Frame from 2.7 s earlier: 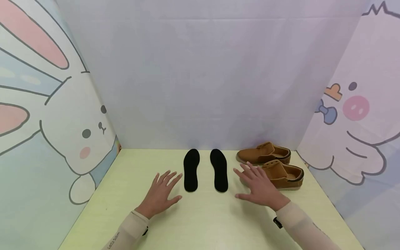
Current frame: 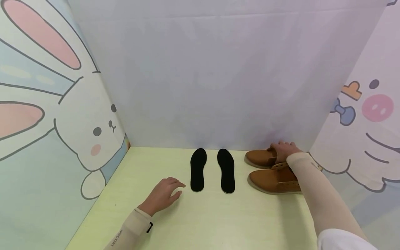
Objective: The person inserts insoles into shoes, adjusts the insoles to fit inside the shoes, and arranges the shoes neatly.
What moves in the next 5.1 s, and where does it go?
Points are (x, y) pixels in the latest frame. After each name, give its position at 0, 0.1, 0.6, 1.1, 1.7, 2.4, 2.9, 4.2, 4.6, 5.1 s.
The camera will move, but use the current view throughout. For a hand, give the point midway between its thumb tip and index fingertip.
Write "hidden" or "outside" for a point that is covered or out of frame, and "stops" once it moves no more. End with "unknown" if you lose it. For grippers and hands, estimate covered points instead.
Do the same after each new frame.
brown leather shoe: (270, 158) (270, 156) (267, 147) (249, 154) (230, 180) (219, 209) (213, 206) (213, 201) stops
right hand: (276, 156) (275, 154) (270, 144) (253, 151) (235, 176) (222, 204) (214, 203) (232, 198) stops

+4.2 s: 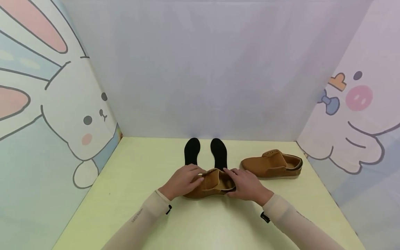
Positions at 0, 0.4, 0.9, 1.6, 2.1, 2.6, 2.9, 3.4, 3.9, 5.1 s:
left hand: (205, 179) (221, 183) (212, 179) (195, 181) (191, 184) (190, 186) (190, 186) (199, 188) (205, 189) (210, 189)
right hand: (226, 185) (227, 185) (228, 185) (230, 185) (231, 185) (231, 185) (231, 185) (231, 186) (230, 186) (219, 175)

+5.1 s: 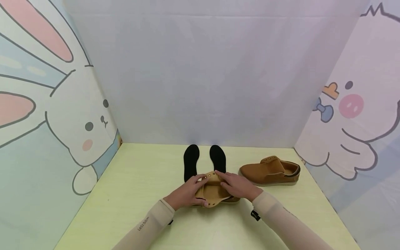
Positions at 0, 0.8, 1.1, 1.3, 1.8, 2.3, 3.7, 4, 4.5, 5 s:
black insole: (219, 163) (219, 163) (219, 163) (219, 163) (219, 164) (224, 165) (225, 167) (225, 167) (225, 164) (222, 153)
right hand: (218, 180) (219, 182) (216, 180) (217, 173) (221, 175) (232, 175) (225, 170) (225, 169) (226, 166) (224, 158)

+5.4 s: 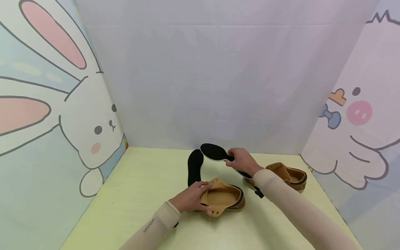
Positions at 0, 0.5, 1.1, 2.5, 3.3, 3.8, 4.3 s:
black insole: (227, 158) (237, 166) (239, 183) (226, 191) stops
right hand: (229, 162) (240, 171) (249, 184) (234, 191) stops

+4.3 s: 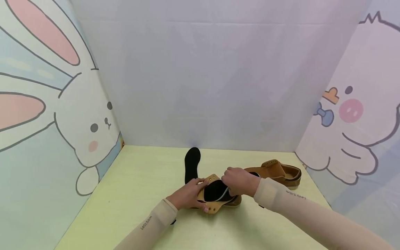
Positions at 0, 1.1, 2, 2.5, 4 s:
black insole: (222, 189) (216, 191) (208, 194) stops
right hand: (232, 190) (224, 194) (210, 195) (209, 198) (206, 196)

